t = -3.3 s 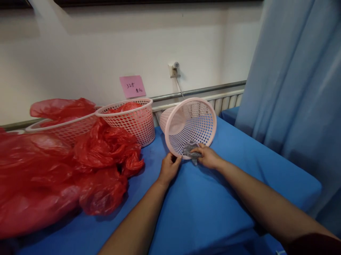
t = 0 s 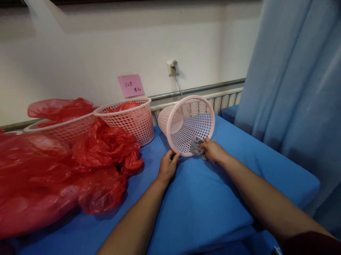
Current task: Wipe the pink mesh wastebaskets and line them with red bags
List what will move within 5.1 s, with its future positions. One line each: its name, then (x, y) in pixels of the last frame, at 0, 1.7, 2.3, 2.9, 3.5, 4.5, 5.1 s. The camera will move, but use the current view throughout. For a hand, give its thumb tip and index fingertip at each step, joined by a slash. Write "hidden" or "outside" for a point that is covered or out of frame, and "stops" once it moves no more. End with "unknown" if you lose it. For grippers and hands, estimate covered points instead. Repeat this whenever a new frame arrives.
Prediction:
gray cleaning cloth: (198, 147) (202, 142) (195, 147) (190, 155) (190, 157) (195, 148) (193, 151)
right hand: (205, 153)/(198, 152) (207, 149)/(200, 146) (202, 153)/(195, 149) (196, 160)/(188, 155) (198, 160)/(190, 156) (202, 153)/(195, 149) (200, 156)/(192, 151)

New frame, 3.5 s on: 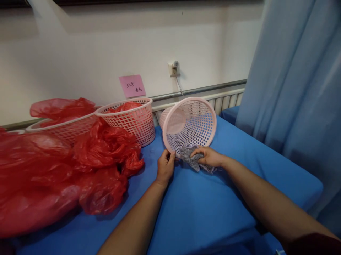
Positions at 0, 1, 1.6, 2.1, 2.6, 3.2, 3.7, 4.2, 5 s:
gray cleaning cloth: (191, 157) (196, 148) (194, 151) (202, 144) (212, 132) (213, 122) (186, 158) (161, 158) (205, 152)
left hand: (175, 151)/(175, 155) (180, 153)/(179, 155) (182, 154)/(180, 155) (177, 151)/(176, 156) (173, 149)/(174, 154) (176, 150)/(176, 158) (175, 153)/(178, 160) (177, 154)/(179, 158) (181, 154)/(182, 158)
right hand: (199, 161)/(191, 157) (203, 154)/(196, 149) (200, 156)/(193, 152) (209, 147)/(203, 144) (218, 137)/(212, 132) (217, 124)/(215, 119) (191, 161)/(183, 156) (173, 169)/(168, 172) (205, 157)/(204, 150)

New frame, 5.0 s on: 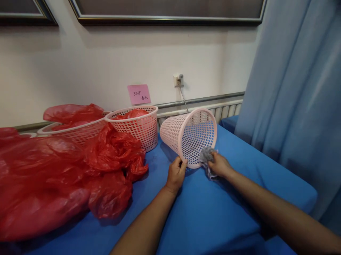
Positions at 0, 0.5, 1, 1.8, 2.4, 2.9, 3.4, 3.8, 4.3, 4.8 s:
pink mesh wastebasket: (190, 136) (189, 132) (189, 137) (193, 138) (195, 137) (183, 129) (192, 139) stops
gray cleaning cloth: (207, 159) (179, 158) (211, 143) (206, 166) (201, 189) (184, 190) (186, 194) (180, 199) (189, 203) (189, 203)
red plastic bag: (114, 149) (114, 149) (114, 149) (114, 149) (114, 149) (114, 149) (114, 149) (114, 149) (114, 149) (120, 156)
left hand: (186, 160)/(187, 164) (176, 158)/(183, 162) (185, 158)/(182, 162) (185, 160)/(183, 166) (180, 157)/(179, 165) (162, 135)/(163, 143) (171, 135)/(173, 144) (166, 180)/(165, 187) unknown
right hand: (208, 164)/(207, 157) (190, 165)/(179, 164) (217, 149)/(210, 145) unknown

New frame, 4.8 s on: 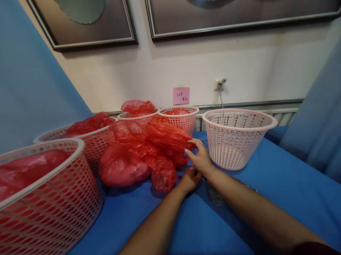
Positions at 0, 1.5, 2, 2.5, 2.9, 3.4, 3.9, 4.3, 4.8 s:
red plastic bag: (169, 140) (195, 158) (205, 158) (178, 154) (180, 166) (199, 180) (243, 32) (237, 93) (232, 112)
left hand: (204, 168)/(203, 170) (190, 160)/(191, 161) (183, 154)/(180, 147) (151, 141)/(151, 143) (152, 145)/(155, 147) (180, 156)/(168, 140) (187, 39)/outside (213, 107)/(217, 89) (214, 109)/(215, 98)
right hand: (186, 150)/(187, 143) (199, 180)/(199, 160) (218, 159)/(214, 152) (219, 155)/(215, 149) (225, 151)/(221, 148) (263, 131)/(251, 137) unknown

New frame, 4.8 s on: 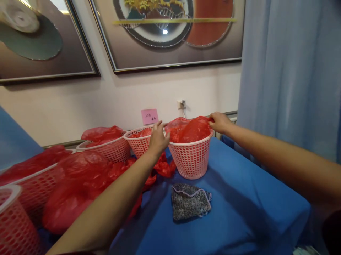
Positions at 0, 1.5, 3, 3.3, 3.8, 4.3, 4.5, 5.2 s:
pink mesh wastebasket: (191, 154) (191, 154) (191, 154) (191, 154) (191, 154) (188, 148) (187, 149) (184, 152)
left hand: (169, 134)/(169, 125) (177, 137)/(179, 136) (164, 141)/(168, 129) (163, 143)/(167, 135) (168, 134)/(174, 129) (177, 137)/(173, 142) (171, 140)/(171, 141) (169, 152)/(172, 150)
right hand: (209, 122)/(208, 123) (204, 134)/(202, 124) (204, 144)/(200, 139) (209, 139)/(202, 135) (189, 133)/(186, 130) (191, 132)/(194, 132) (200, 133)/(198, 136) (200, 148)/(196, 145)

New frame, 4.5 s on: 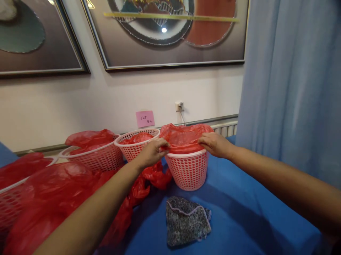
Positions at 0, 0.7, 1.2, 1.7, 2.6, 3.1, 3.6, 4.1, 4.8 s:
red plastic bag: (185, 140) (184, 142) (187, 143) (193, 141) (192, 145) stops
left hand: (169, 150)/(169, 151) (166, 164)/(169, 161) (163, 163)/(169, 158) (173, 147)/(180, 150) (165, 155)/(166, 154) (160, 155)/(160, 156) (167, 156)/(170, 155) (169, 157)/(172, 158) (176, 166)/(175, 168)
right hand: (201, 143)/(199, 146) (202, 162)/(197, 158) (210, 151)/(205, 155) (186, 158)/(185, 157) (202, 164)/(196, 158) (207, 163)/(203, 163) (198, 167)/(192, 156) (214, 150)/(209, 140) (191, 162)/(188, 157)

